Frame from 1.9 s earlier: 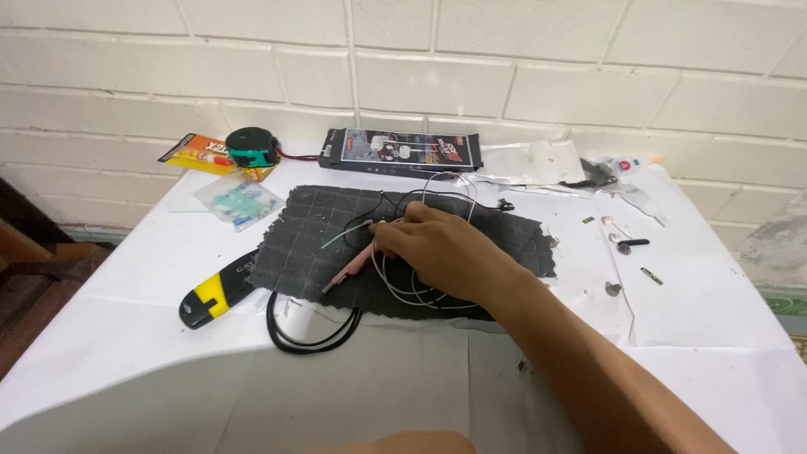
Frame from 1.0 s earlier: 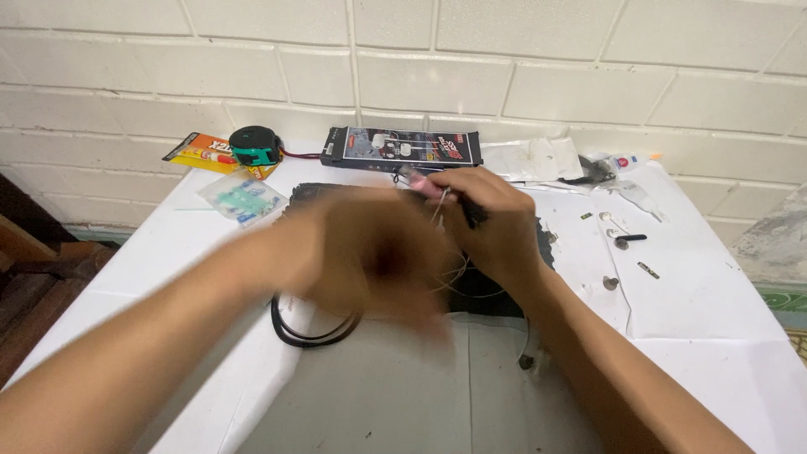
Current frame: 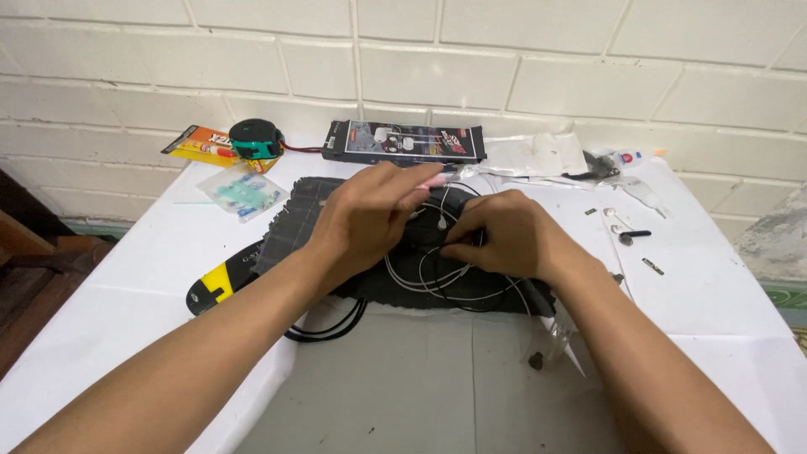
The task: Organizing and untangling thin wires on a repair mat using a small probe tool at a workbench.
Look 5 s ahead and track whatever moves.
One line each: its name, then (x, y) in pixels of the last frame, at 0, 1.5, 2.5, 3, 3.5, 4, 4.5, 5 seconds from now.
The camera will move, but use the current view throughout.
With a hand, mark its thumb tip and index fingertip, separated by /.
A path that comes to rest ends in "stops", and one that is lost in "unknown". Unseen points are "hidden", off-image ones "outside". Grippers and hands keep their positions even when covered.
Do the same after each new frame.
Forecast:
pink probe tool: (426, 184) (413, 193) (415, 203) (411, 206) (408, 202) (421, 240) (419, 276) (421, 268)
black earbud: hidden (470, 179) (468, 185) (477, 190) (484, 179) (487, 177) (478, 187) (476, 190)
tangled white earphone wire: (439, 262) (454, 250) (453, 251) (456, 250) (456, 249) (458, 250) (464, 247) (463, 247)
left hand: (423, 188)/(429, 164) (420, 194)/(452, 182) (419, 212)/(446, 199) (419, 211)/(450, 195) (421, 200)/(447, 178) (442, 224)/(441, 208) (455, 251)/(447, 251) (449, 249)/(457, 248)
right hand: (450, 249)/(447, 241) (468, 195)/(472, 170) (465, 208)/(472, 179) (465, 203)/(474, 184) (475, 184)/(483, 175) (484, 183)/(483, 167) (484, 180)/(476, 176) (486, 179)/(477, 179)

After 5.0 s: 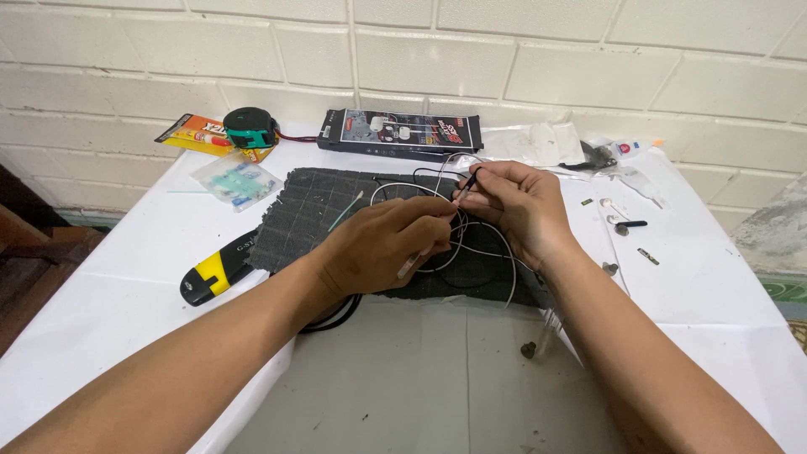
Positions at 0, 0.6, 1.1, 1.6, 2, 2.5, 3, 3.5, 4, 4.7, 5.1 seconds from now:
pink probe tool: (414, 259) (415, 261) (415, 266) (417, 265) (417, 266) (419, 260) (413, 257) (423, 223) (420, 202) stops
black earbud: (470, 180) (470, 183) (468, 186) (466, 186) (467, 187) (464, 189) (471, 182) (481, 164) stops
left hand: (442, 239)/(450, 238) (444, 242)/(450, 240) (442, 242)/(464, 236) (440, 245)/(456, 241) (446, 243)/(461, 238) (447, 243)/(445, 243) (445, 238)/(455, 222) (437, 224)/(454, 189) (443, 202)/(454, 169) stops
right hand: (480, 169)/(471, 169) (477, 169)/(466, 174) (474, 173)/(463, 178) (472, 175)/(463, 177) (471, 175)/(461, 178) (473, 173)/(464, 178) (480, 166)/(471, 170) (496, 159)/(487, 154) (486, 167)/(485, 161) stops

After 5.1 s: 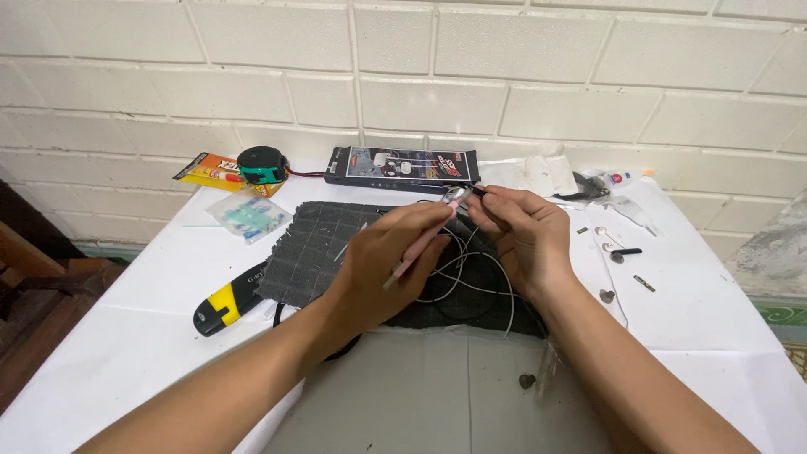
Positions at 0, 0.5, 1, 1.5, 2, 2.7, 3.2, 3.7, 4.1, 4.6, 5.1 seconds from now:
pink probe tool: (422, 241) (439, 229) (441, 234) (446, 241) (438, 234) (438, 234) (435, 233) (435, 239) (427, 244) (425, 251) (420, 243)
left hand: (439, 235)/(450, 205) (441, 252)/(460, 232) (447, 259)/(461, 236) (446, 264)/(465, 243) (441, 260)/(459, 238) (440, 256)/(460, 238) (440, 251)/(461, 236) (441, 256)/(461, 243) (439, 251)/(457, 238) (442, 247)/(458, 233) (437, 240)/(452, 222)
right hand: (488, 198)/(486, 190) (495, 195)/(495, 189) (484, 197)/(486, 189) (482, 199)/(484, 190) (477, 201)/(481, 192) (475, 202)/(479, 192) (474, 206)/(479, 195) stops

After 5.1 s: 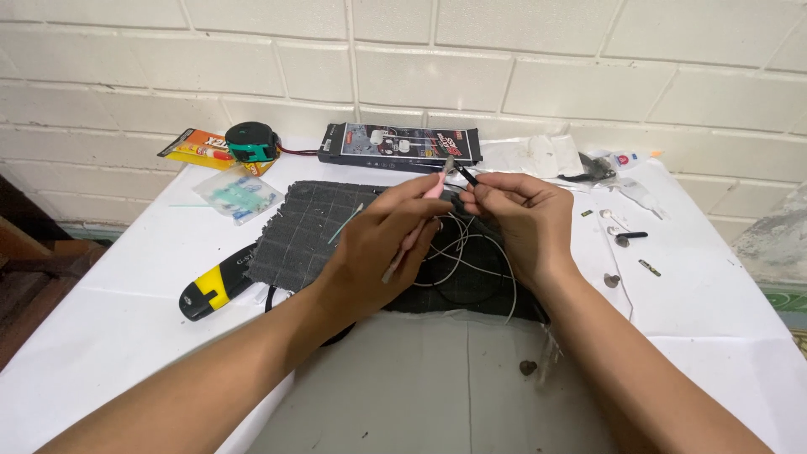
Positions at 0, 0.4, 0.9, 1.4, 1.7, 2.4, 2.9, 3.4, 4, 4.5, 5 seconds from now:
pink probe tool: (419, 223) (424, 223) (428, 230) (430, 233) (428, 233) (393, 206) (384, 197) (388, 207) (380, 192) (374, 182) (379, 203)
black earbud: (469, 178) (470, 175) (472, 177) (474, 178) (472, 178) (465, 178) (467, 184) (477, 183) (472, 194) (460, 203) (469, 196)
tangled white earphone wire: (460, 251) (462, 250) (462, 251) (463, 252) (462, 253) (450, 256) stops
left hand: (437, 220)/(453, 201) (438, 228)/(452, 211) (442, 231)/(458, 217) (442, 231)/(459, 218) (442, 232)/(459, 217) (416, 196)/(429, 184) (403, 187)/(416, 180) (424, 213)/(432, 196) (416, 191)/(418, 181) (401, 168)/(407, 173) (418, 201)/(413, 185)
right hand: (475, 190)/(479, 177) (476, 186)/(479, 174) (475, 186)/(479, 174) (475, 185)/(480, 173) (475, 186)/(479, 175) (465, 201)/(470, 190) (472, 196)/(479, 170) (487, 179)/(473, 178) (484, 198)/(473, 186) (463, 223)/(470, 165) (470, 207)/(477, 153)

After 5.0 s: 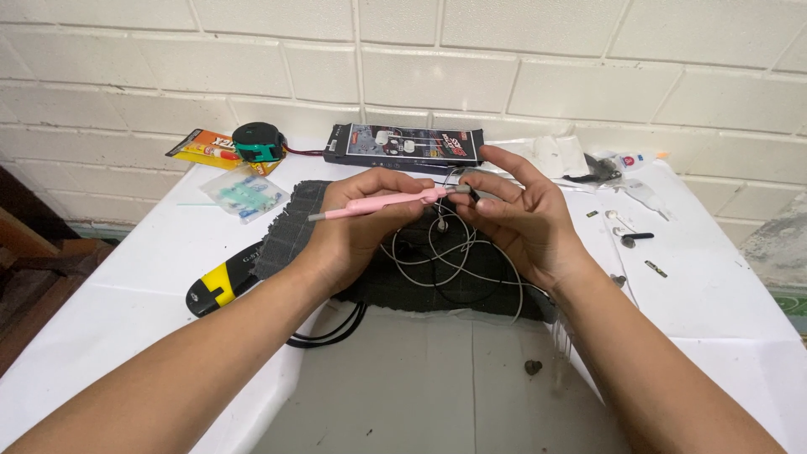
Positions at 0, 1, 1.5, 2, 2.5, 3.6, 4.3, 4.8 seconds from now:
pink probe tool: (385, 202) (380, 197) (382, 197) (381, 204) (387, 209) (379, 200) (365, 207) (378, 217)
black earbud: (474, 195) (470, 192) (472, 191) (470, 186) (458, 208) (460, 201) (465, 194) (454, 205)
left hand: (423, 200)/(419, 184) (421, 185)/(416, 177) (423, 190)/(417, 176) (425, 191)/(422, 179) (423, 206)/(432, 191) (415, 188)/(421, 178) (426, 214)/(412, 207) (433, 222)/(425, 218)
right hand: (476, 207)/(482, 153) (473, 204)/(485, 150) (474, 201)/(485, 148) (470, 202)/(489, 149) (457, 229)/(474, 157) (462, 221)/(481, 155) (484, 183)/(466, 179) (462, 200)/(451, 197)

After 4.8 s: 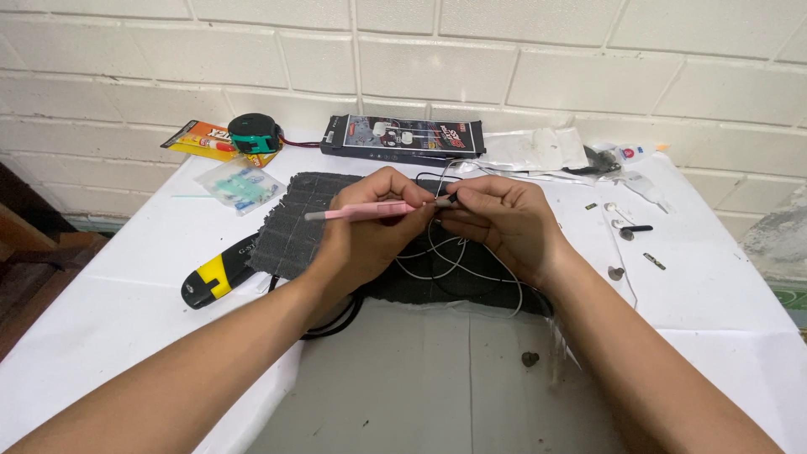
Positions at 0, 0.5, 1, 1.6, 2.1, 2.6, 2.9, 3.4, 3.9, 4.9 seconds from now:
pink probe tool: (376, 209) (370, 207) (362, 207) (370, 220) (352, 202) (350, 202) (376, 192) (388, 195) (381, 187) (381, 192)
black earbud: (453, 198) (447, 200) (441, 209) hidden hidden (435, 201) (456, 176) (454, 176) (450, 176) (445, 177)
tangled white earphone wire: (449, 252) (446, 251) (445, 252) (449, 252) (428, 247) (428, 247) (446, 249) stops
left hand: (431, 214)/(423, 210) (426, 208)/(416, 206) (420, 214)/(408, 210) (430, 222)/(418, 217) (409, 199)/(401, 192) (409, 197)/(401, 192) (439, 183)/(430, 178) (437, 177)/(431, 176) (435, 166)/(425, 171) (435, 179)/(406, 190)
right hand: (461, 192)/(449, 190) (459, 214)/(460, 201) (447, 236)/(450, 189) (447, 221)/(454, 185) (426, 232)/(422, 210) (436, 211)/(433, 202) (469, 179)/(467, 169) (459, 181)/(454, 173) (456, 181)/(452, 173) (451, 185)/(448, 175)

